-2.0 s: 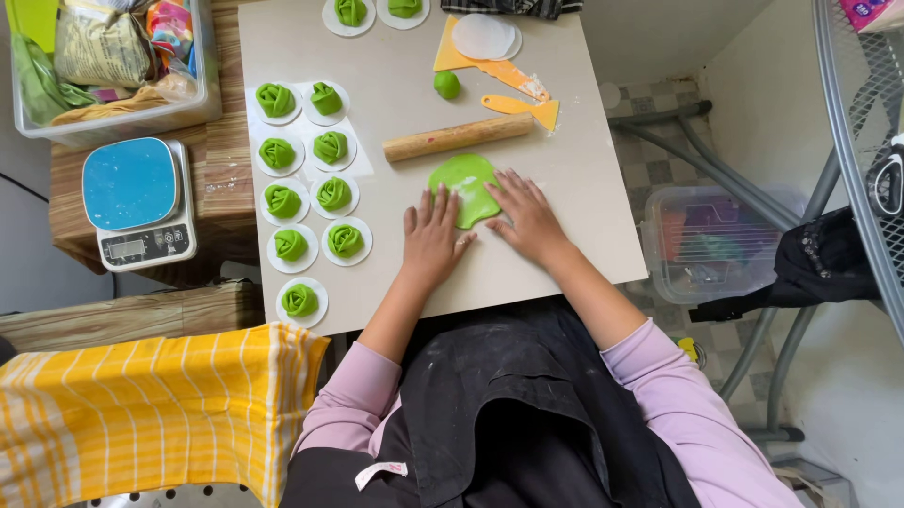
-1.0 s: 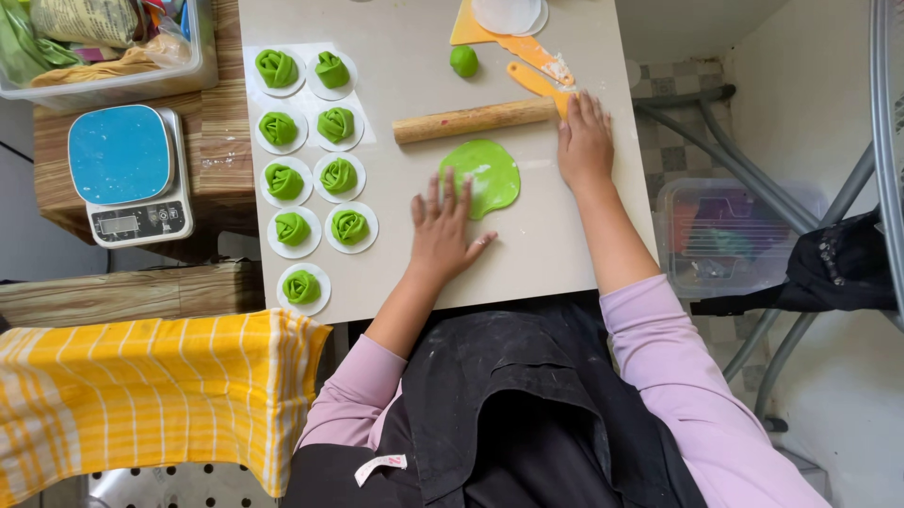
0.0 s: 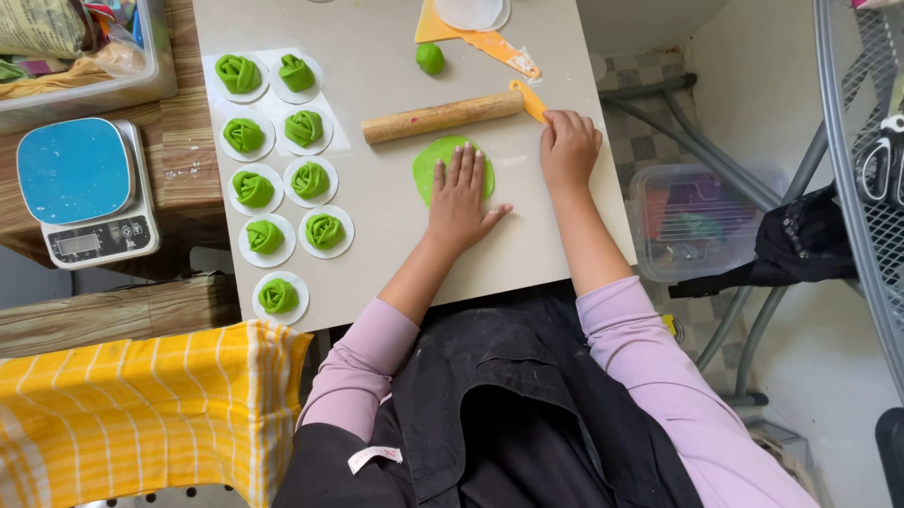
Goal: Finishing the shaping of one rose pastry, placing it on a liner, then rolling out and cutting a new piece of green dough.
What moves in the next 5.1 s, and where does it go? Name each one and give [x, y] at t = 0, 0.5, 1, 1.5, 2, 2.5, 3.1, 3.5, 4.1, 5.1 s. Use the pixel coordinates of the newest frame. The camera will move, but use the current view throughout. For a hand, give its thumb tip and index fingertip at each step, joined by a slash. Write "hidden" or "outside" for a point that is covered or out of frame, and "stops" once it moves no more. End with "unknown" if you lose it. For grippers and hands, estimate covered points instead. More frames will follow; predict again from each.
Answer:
small orange plastic scraper: [537, 109] [570, 122] [556, 136] stops
left hand: [512, 208]/[480, 156] [507, 210]/[471, 158] [468, 180]/[442, 142] [410, 168]/[391, 137] [395, 173]/[379, 139] [382, 175]/[371, 141] [383, 175]/[375, 138] [388, 172]/[378, 139] [389, 172]/[377, 139] [409, 175]/[399, 134]
right hand: [547, 127]/[545, 119] [565, 134]/[583, 99] [544, 88]/[541, 54] [526, 56]/[520, 38] [432, 207]/[439, 156] [428, 206]/[431, 165] [487, 162]/[516, 128] [495, 96]/[533, 53] [493, 125]/[521, 72] [449, 203]/[463, 151]

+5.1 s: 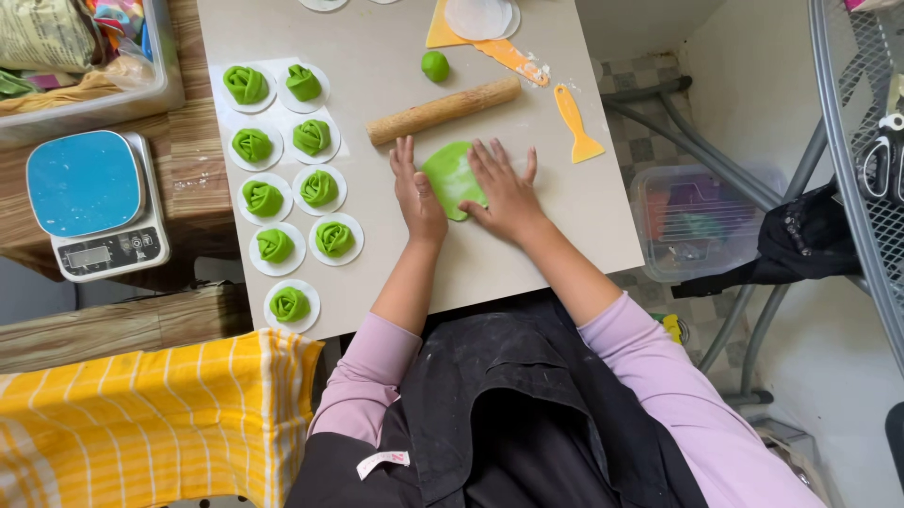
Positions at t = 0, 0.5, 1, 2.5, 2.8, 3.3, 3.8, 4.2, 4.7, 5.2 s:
small orange plastic scraper: [576, 126] [576, 126] [581, 123] [493, 145] [491, 141] [517, 149] [521, 132] [484, 132] [476, 130] [490, 106]
left hand: [419, 177]/[407, 137] [437, 175]/[427, 141] [512, 220]/[484, 169] [508, 248]/[485, 203] [508, 247]/[485, 202] [508, 247]/[486, 203] [493, 200]/[457, 159] [473, 193]/[447, 148] stops
right hand: [456, 205]/[470, 153] [447, 200]/[456, 153] [547, 138]/[572, 105] [483, 167]/[493, 159] [478, 164]/[487, 161] [503, 165]/[513, 168] [509, 133]/[522, 133] [479, 151]/[502, 105] [475, 156]/[492, 110] [485, 135]/[493, 96]

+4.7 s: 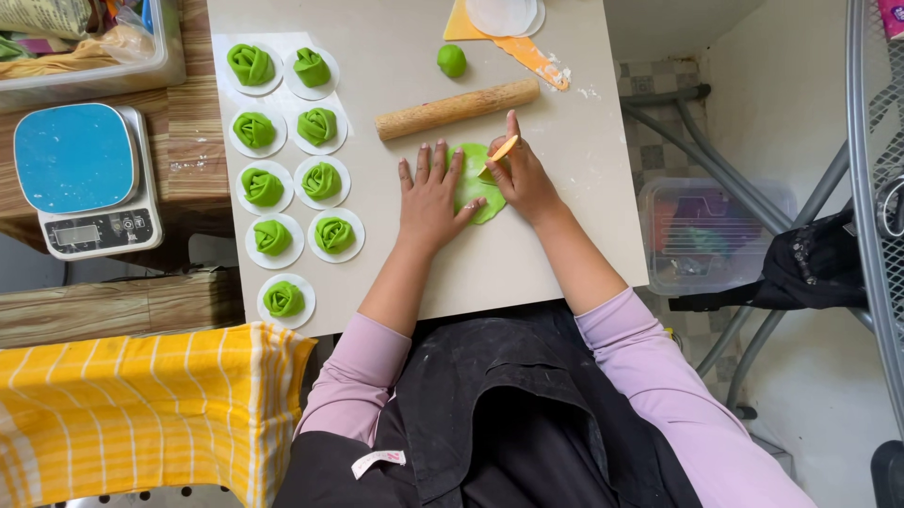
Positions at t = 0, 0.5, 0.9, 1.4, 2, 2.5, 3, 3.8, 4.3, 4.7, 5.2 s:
small orange plastic scraper: [499, 154] [512, 133] [535, 134] [477, 140] [477, 129] [470, 108] [456, 159] [407, 138] [462, 170] [459, 176] [433, 209]
left hand: [483, 201]/[460, 152] [484, 200]/[461, 151] [455, 176]/[438, 141] [410, 164]/[421, 141] [397, 164]/[419, 139] [374, 167]/[406, 138] [357, 173]/[383, 128] [342, 187]/[360, 128] stops
right hand: [489, 163]/[511, 118] [501, 143]/[513, 104] [525, 138]/[546, 100] [465, 154]/[465, 126] [464, 142]/[465, 126] [465, 126]/[454, 111] [438, 172]/[439, 167] [409, 156]/[407, 142] [447, 193]/[460, 178] [445, 194]/[459, 185] [423, 220]/[428, 213]

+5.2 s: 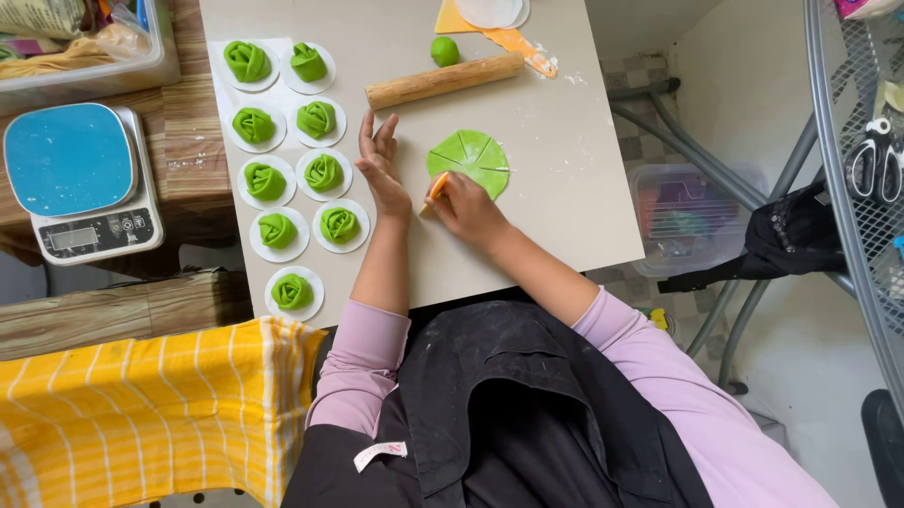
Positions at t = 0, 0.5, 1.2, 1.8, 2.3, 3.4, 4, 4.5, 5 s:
small orange plastic scraper: [435, 190] [503, 170] [489, 177] [499, 215] [527, 108] [547, 113] stops
wooden rolling pin: [445, 80] [445, 80] [445, 80] [445, 80] [445, 80] [486, 153] [508, 194] [514, 200] [489, 150]
left hand: [353, 167]/[367, 111] [351, 165]/[372, 111] [356, 163]/[375, 108] [357, 165]/[376, 109] [363, 160]/[381, 110] [463, 171]/[432, 140] [477, 252]/[461, 211] [483, 250]/[471, 204] [469, 184]/[434, 141]
right hand: [428, 200]/[433, 192] [492, 177]/[488, 156] [480, 188]/[478, 171] [487, 231]/[488, 215] [522, 129]/[526, 100] [499, 176]/[497, 133] [506, 225]/[513, 179] [516, 206]/[518, 180] [494, 146]/[493, 109]

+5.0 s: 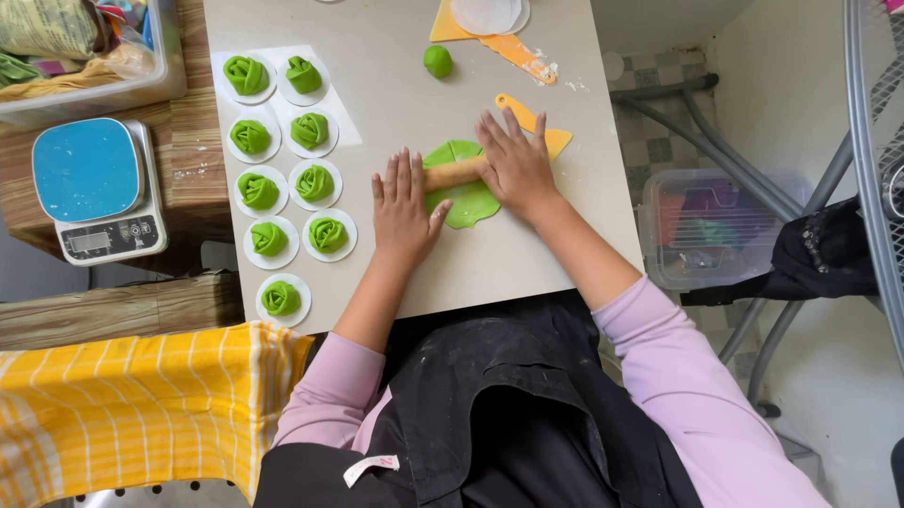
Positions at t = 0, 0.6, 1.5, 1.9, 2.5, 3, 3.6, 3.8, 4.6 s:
wooden rolling pin: [459, 172] [450, 131] [480, 180] [504, 165] [502, 171] [493, 175] [379, 101] [381, 113] [380, 116]
left hand: [451, 201]/[417, 157] [424, 117]/[386, 82] [487, 150]/[460, 104] [536, 111]/[501, 66] [498, 179]/[505, 158] [479, 187]/[482, 159] [393, 142]/[367, 106] [391, 149]/[378, 106] [463, 233]/[436, 193]
right hand: [476, 163]/[476, 125] [456, 87]/[452, 41] [476, 204]/[503, 177] [507, 170]/[533, 172] [563, 136]/[569, 150] [574, 136]/[578, 149] [537, 136]/[543, 126] [535, 138]/[542, 129] [531, 131]/[543, 125]

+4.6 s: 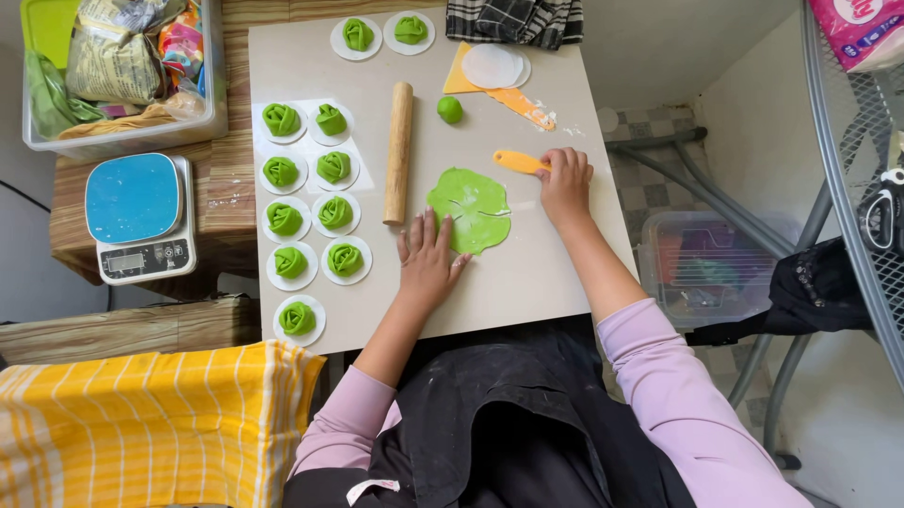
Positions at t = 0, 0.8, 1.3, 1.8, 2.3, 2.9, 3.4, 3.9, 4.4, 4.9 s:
small orange plastic scraper: [530, 165] [521, 152] [490, 173] [482, 179] [482, 172] [512, 145] [456, 170] [453, 173] [450, 160] [446, 135]
left hand: [471, 256]/[447, 220] [499, 277]/[482, 231] [496, 276]/[480, 232] [496, 274]/[480, 231] [494, 276]/[478, 231] [477, 261]/[466, 225] [422, 237]/[432, 213] [421, 238]/[434, 213] [416, 239]/[432, 212] [403, 240]/[421, 213]
right hand: [534, 168]/[544, 163] [513, 156]/[518, 161] [485, 182]/[492, 171] [477, 188]/[485, 176] [476, 186]/[485, 173] [502, 151]/[514, 136] [460, 179]/[460, 156] [457, 184]/[457, 163] [454, 174]/[454, 156] [453, 145]/[448, 131]

